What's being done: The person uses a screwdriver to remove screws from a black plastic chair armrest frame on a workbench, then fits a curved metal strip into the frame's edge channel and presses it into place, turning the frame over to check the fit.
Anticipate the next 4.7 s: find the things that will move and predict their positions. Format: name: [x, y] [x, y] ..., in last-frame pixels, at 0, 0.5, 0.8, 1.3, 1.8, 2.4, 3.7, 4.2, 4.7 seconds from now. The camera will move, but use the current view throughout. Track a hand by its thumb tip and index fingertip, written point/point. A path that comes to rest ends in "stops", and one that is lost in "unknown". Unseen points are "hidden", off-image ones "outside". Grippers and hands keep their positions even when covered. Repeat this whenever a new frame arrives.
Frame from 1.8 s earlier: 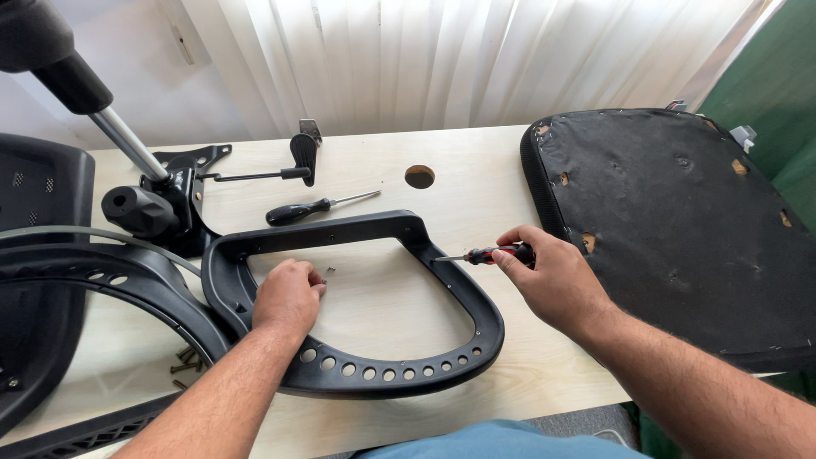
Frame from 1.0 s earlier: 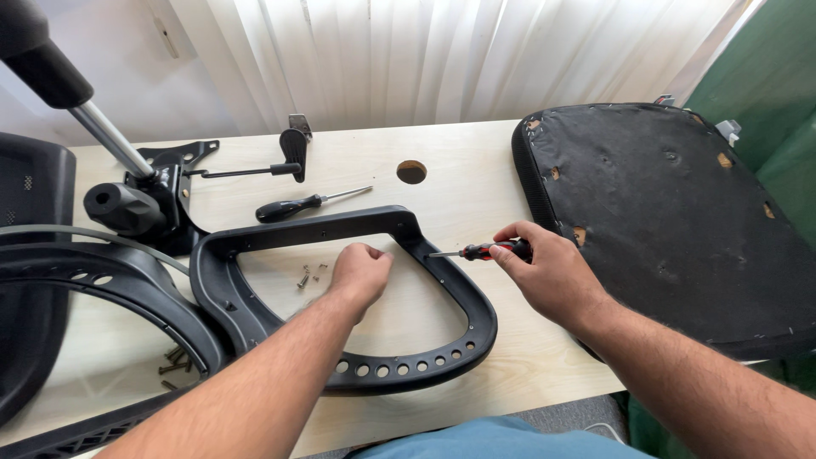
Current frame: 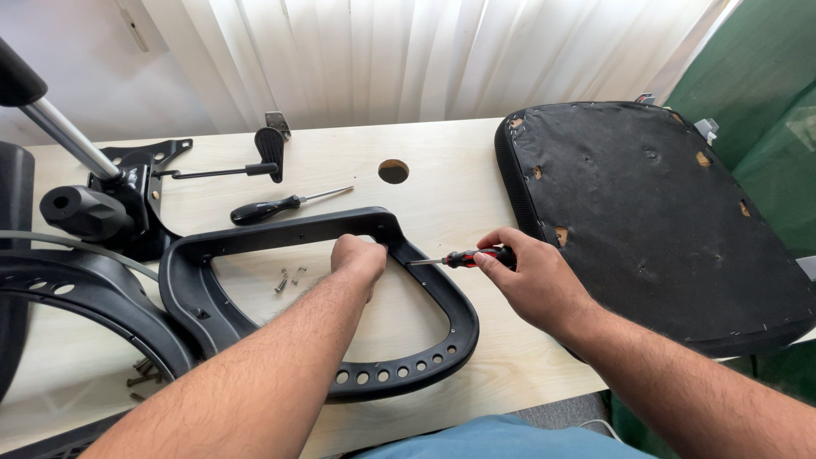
red and black screwdriver: [467, 259] [469, 259] [470, 260] [471, 242] [469, 232] [472, 231] [433, 220] [422, 224] [420, 223]
left hand: [384, 248]/[371, 257] [388, 249]/[371, 259] [384, 250]/[385, 262] [388, 251]/[398, 260] [383, 235]/[386, 231] [388, 243]/[388, 234] [382, 249]/[393, 244] stops
right hand: [480, 256]/[485, 252] [482, 258]/[486, 254] [481, 258]/[486, 253] [476, 237]/[480, 236] [479, 225]/[483, 221] [485, 225]/[488, 221] [433, 216]/[445, 207] [418, 222]/[432, 214] [415, 220]/[429, 213]

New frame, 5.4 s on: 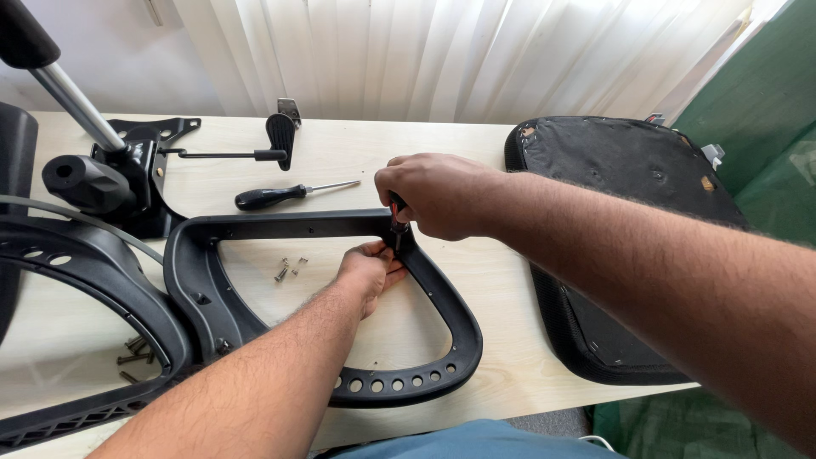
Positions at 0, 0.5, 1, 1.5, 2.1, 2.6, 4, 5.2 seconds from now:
left hand: [387, 249]/[394, 246] [387, 249]/[394, 247] [389, 249]/[396, 250] [387, 252]/[397, 250] [383, 253]/[393, 249] [383, 252]/[396, 249] [383, 251]/[396, 249] [377, 217]/[403, 244]
right hand: [403, 223]/[394, 210] [378, 209]/[409, 192] [383, 214]/[395, 195] [397, 214]/[393, 207] [389, 209]/[409, 188] [389, 207]/[402, 183] [405, 205]/[411, 169] [401, 198]/[426, 187]

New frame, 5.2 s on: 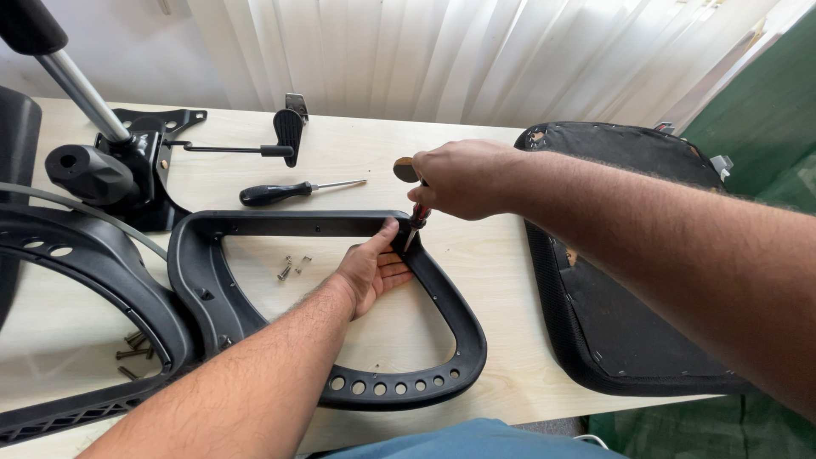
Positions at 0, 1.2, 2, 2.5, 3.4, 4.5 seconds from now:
black armrest frame with row of round holes: [328, 310] [326, 288] stops
left hand: [385, 216]/[410, 244] [386, 198]/[407, 245] stops
right hand: [413, 198]/[438, 187] [422, 217]/[422, 196] [408, 204]/[444, 193] [401, 204]/[425, 191] [415, 200]/[422, 183] [399, 202]/[424, 192]

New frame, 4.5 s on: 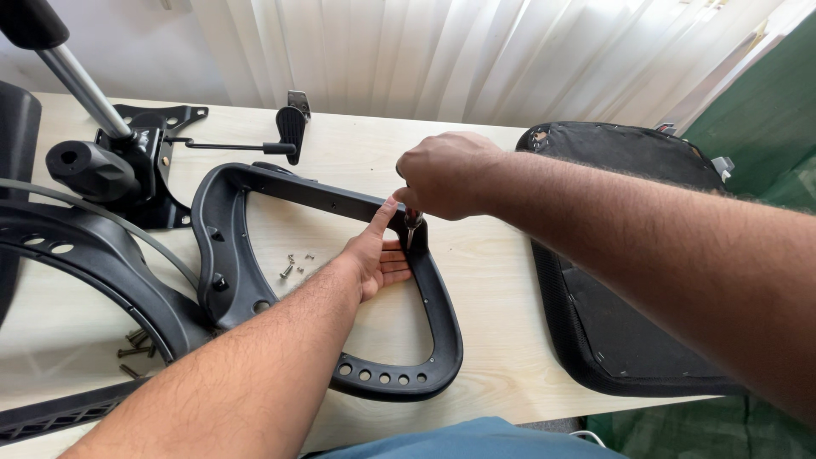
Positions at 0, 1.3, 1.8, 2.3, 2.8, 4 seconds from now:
red and black screwdriver: [413, 217] [414, 213] [418, 211] [412, 208] [415, 205] [495, 227]
left hand: [388, 198]/[402, 243] [388, 197]/[403, 243] [390, 197]/[405, 243] [391, 197]/[405, 243] [389, 196]/[404, 243] [397, 250]/[401, 247]
right hand: [401, 202]/[425, 192] [404, 190]/[435, 195] [406, 188]/[440, 191] [406, 203]/[415, 182] [420, 206]/[416, 189] [503, 223]/[501, 223]

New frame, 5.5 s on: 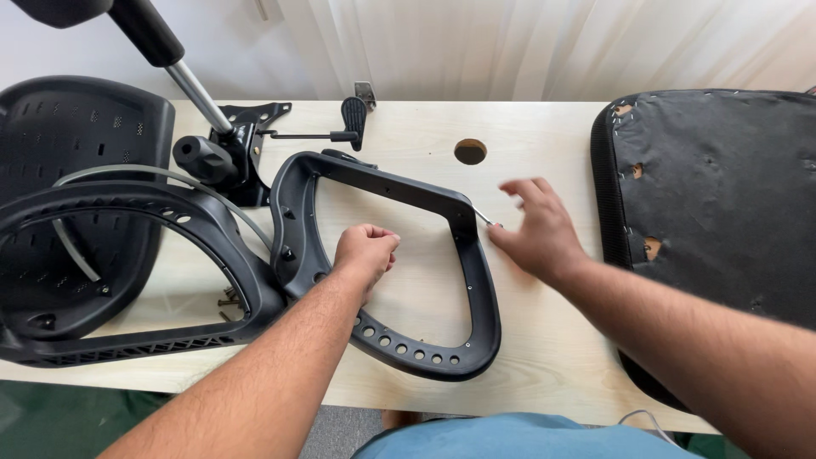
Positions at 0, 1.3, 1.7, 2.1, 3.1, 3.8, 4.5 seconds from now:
black armrest frame with row of round holes: [386, 265] [439, 220] [552, 197] [673, 202] [744, 218] stops
black armrest frame with lattice edge: [134, 277] [134, 277] [134, 277] [134, 277] [134, 277] [134, 277] [161, 287]
left hand: [395, 241]/[395, 243] [357, 192]/[333, 161] [479, 198]/[463, 191] [588, 215]/[568, 174] [622, 245]/[589, 205] [333, 234]/[303, 210] [238, 256]/[236, 264]
right hand: [493, 229]/[504, 192] [519, 172]/[531, 173] [658, 170]/[666, 181] [798, 195]/[805, 208] [808, 181]/outside [488, 218]/[498, 185] [377, 259]/[387, 244]

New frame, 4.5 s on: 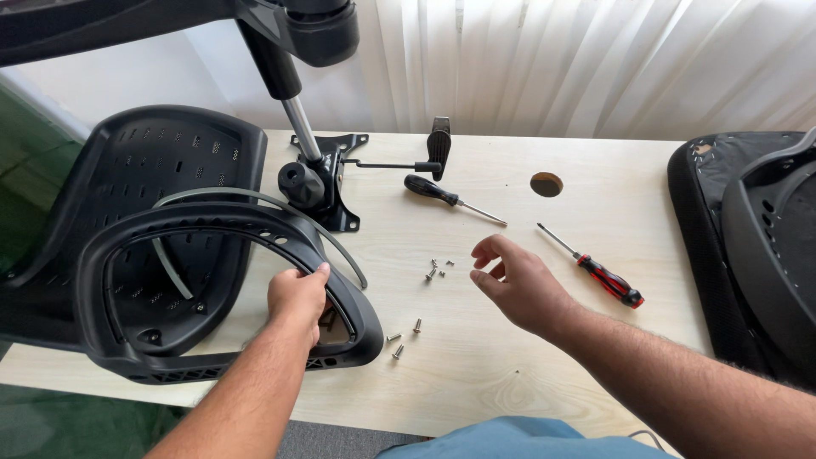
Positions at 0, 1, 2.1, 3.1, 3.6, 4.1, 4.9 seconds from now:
black armrest frame with lattice edge: [223, 293] [345, 241] [462, 269] [505, 286] [512, 277] [517, 275] [529, 276]
left hand: [325, 265]/[318, 273] [474, 255]/[462, 258] [490, 239]/[485, 199] [436, 257]/[401, 247] [430, 234]/[416, 224] [431, 233]/[416, 216] [362, 235]/[343, 242]
right hand: [472, 274]/[478, 259] [460, 300]/[474, 239] [606, 328]/[590, 268] [623, 330]/[608, 278] [621, 314]/[621, 269] [608, 307]/[620, 273] [603, 305]/[628, 275]

